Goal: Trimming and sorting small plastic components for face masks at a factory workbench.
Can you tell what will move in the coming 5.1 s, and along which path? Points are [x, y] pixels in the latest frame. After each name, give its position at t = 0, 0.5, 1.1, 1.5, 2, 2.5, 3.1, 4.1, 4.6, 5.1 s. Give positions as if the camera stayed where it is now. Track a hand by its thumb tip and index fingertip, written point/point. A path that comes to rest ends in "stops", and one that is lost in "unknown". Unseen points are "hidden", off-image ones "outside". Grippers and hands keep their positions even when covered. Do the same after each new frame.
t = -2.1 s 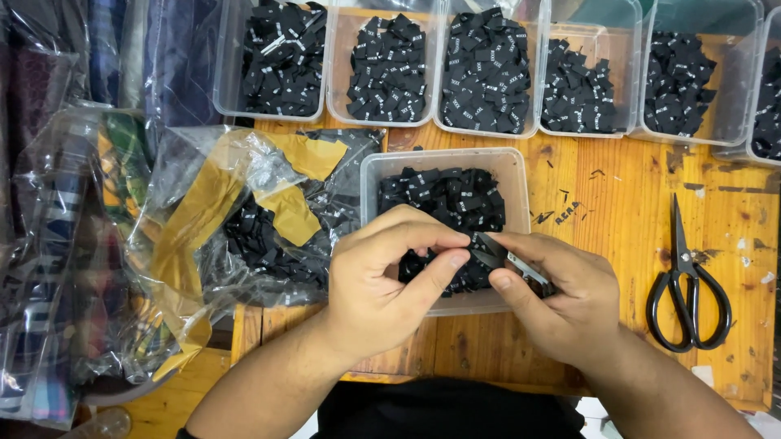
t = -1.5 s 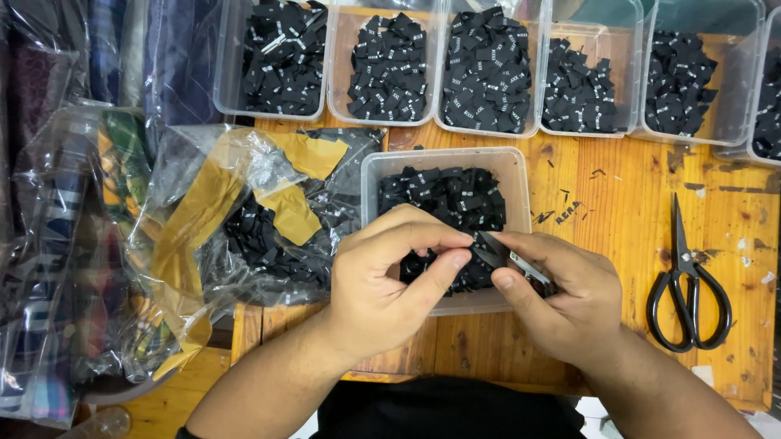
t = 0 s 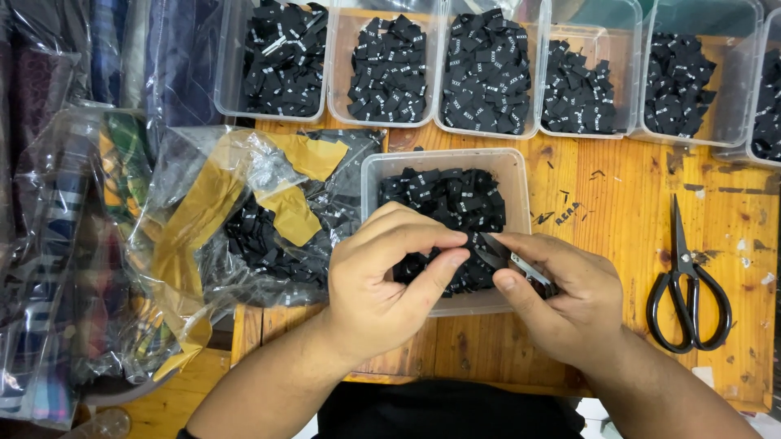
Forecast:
small black size label: [472, 243] [474, 250] [471, 253] [472, 255] [472, 257] [475, 262] [479, 268] [453, 242] [472, 243] [470, 243]
left hand: [465, 251]/[462, 242] [472, 258]/[463, 252] [472, 258]/[462, 250] [471, 258]/[463, 253] [474, 262]/[466, 259] [474, 260]/[466, 265] [476, 270]/[471, 268] [454, 249]/[447, 242] [459, 252]/[463, 239] [463, 256]/[465, 238]
right hand: [499, 275]/[498, 238] [498, 274]/[496, 239] [492, 277]/[499, 240] [492, 276]/[499, 241] [494, 277]/[500, 240] [493, 279]/[499, 239] [494, 278]/[500, 240] [508, 263]/[495, 230] [502, 284]/[496, 241] [500, 283]/[490, 244]

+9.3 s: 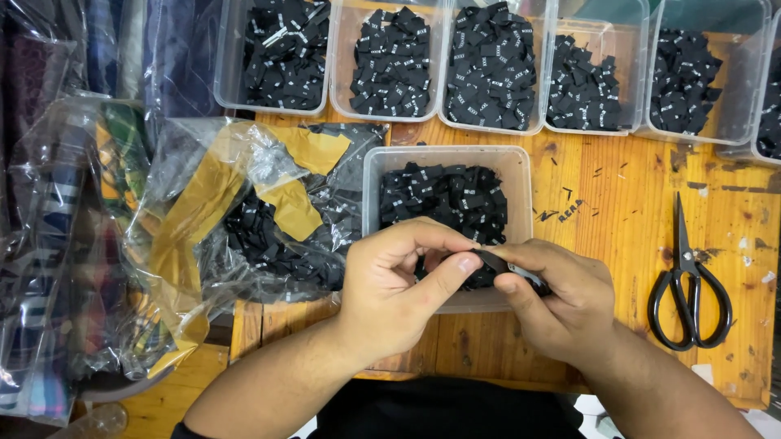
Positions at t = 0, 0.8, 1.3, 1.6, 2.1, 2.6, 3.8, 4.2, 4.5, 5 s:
small black thread snips: [511, 268] [511, 268] [512, 268] [513, 269] [514, 264] [527, 248] [525, 248] [543, 253] [576, 222] [573, 215]
left hand: [475, 258]/[473, 250] [476, 262]/[474, 254] [475, 262]/[474, 254] [478, 262]/[476, 254] [469, 254]/[476, 238] [457, 251]/[462, 235] [301, 104]/[317, 91] [308, 97]/[249, 37] [416, 188]/[434, 199] [437, 246]/[448, 253]
right hand: [499, 283]/[489, 249] [500, 284]/[492, 250] [497, 285]/[490, 250] [499, 282]/[491, 250] [502, 280]/[495, 244] [522, 262]/[516, 230] [523, 261]/[518, 230] [531, 269]/[523, 232] [582, 238]/[580, 180] [574, 228]/[575, 179]

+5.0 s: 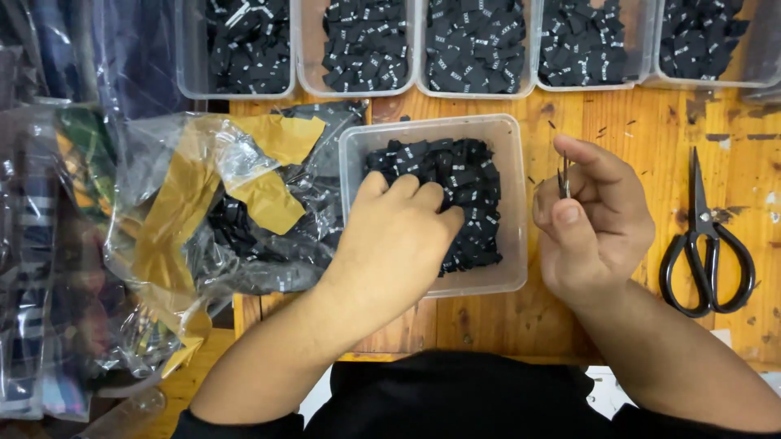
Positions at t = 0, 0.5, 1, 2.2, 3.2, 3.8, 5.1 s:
small black thread snips: [565, 185] [555, 198] [499, 240] [494, 250] [494, 251] [494, 251] [512, 238]
small black size label: hidden [448, 208] [427, 206] [446, 237] [447, 238] [448, 237] [437, 223]
left hand: [425, 227]/[438, 234] [440, 208]/[438, 206] [417, 213]/[421, 197] [439, 243]/[444, 236] [442, 243]/[445, 240] [443, 243]/[446, 239] [424, 232]/[436, 240]
right hand: [566, 200]/[567, 145] [556, 217]/[564, 163] [484, 262]/[480, 217] [484, 277]/[473, 234] [480, 273]/[474, 239] [480, 269]/[473, 239] [500, 255]/[493, 223]

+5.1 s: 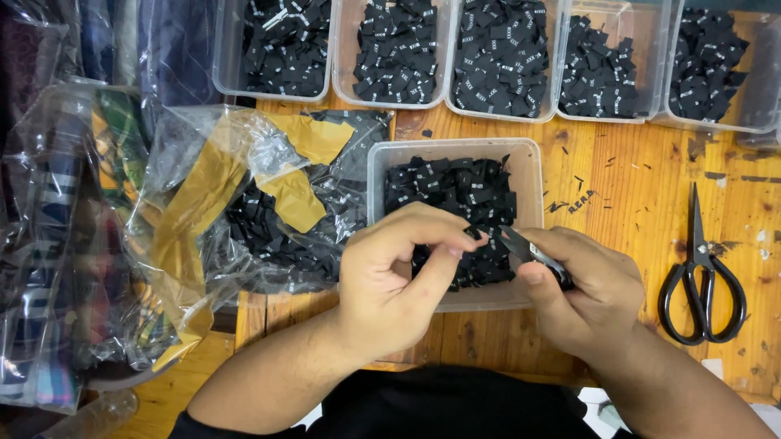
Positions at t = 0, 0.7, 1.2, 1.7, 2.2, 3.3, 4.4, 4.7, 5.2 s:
small black thread snips: [536, 254] [547, 234] [548, 235] [527, 248] [529, 247] [532, 243] [526, 253] [532, 250] [544, 239]
small black size label: [473, 232] [493, 228] [487, 257] [478, 243] [482, 251] [424, 200] hidden hidden hidden
left hand: [459, 240]/[473, 247] [474, 249]/[497, 243] [482, 261]/[491, 265] [476, 254]/[465, 240] [478, 256]/[470, 255] [419, 207]/[408, 185] [369, 131]/[390, 93] [392, 138]/[387, 93] [402, 224]/[443, 213]
right hand: [526, 268]/[516, 238] [548, 253]/[523, 222] [548, 256]/[525, 222] [518, 267]/[502, 232] [519, 266]/[506, 231] [524, 255]/[508, 227] [514, 254]/[501, 234] [521, 264]/[509, 231] [538, 253]/[526, 221]

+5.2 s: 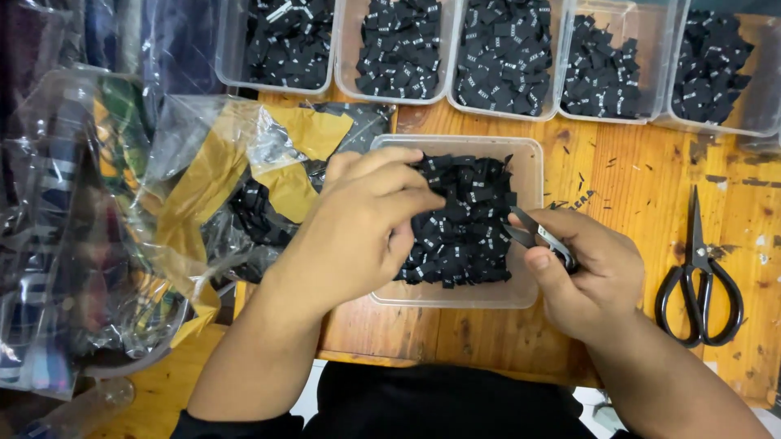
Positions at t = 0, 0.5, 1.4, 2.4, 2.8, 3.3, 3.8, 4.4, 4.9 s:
small black thread snips: [542, 237] [539, 236] [529, 236] [533, 236] [532, 235] [532, 233] [537, 234] [522, 248] [514, 251]
small black size label: hidden hidden hidden hidden [440, 221] [446, 229] [456, 224] [469, 224] [473, 232]
left hand: [401, 218]/[442, 208] [397, 254]/[423, 198] [417, 250]/[429, 257] [459, 233]/[436, 224] [460, 236]/[446, 189] [461, 236]/[429, 238] [458, 233]/[440, 225] [459, 229]/[459, 203] [460, 242]/[464, 234]
right hand: [535, 250]/[524, 218] [529, 251]/[519, 220] [519, 251]/[511, 218] [524, 249]/[512, 218] [523, 249]/[514, 218] [521, 249]/[512, 216] [532, 250]/[516, 217] [516, 269]/[501, 229] [503, 273]/[492, 236]

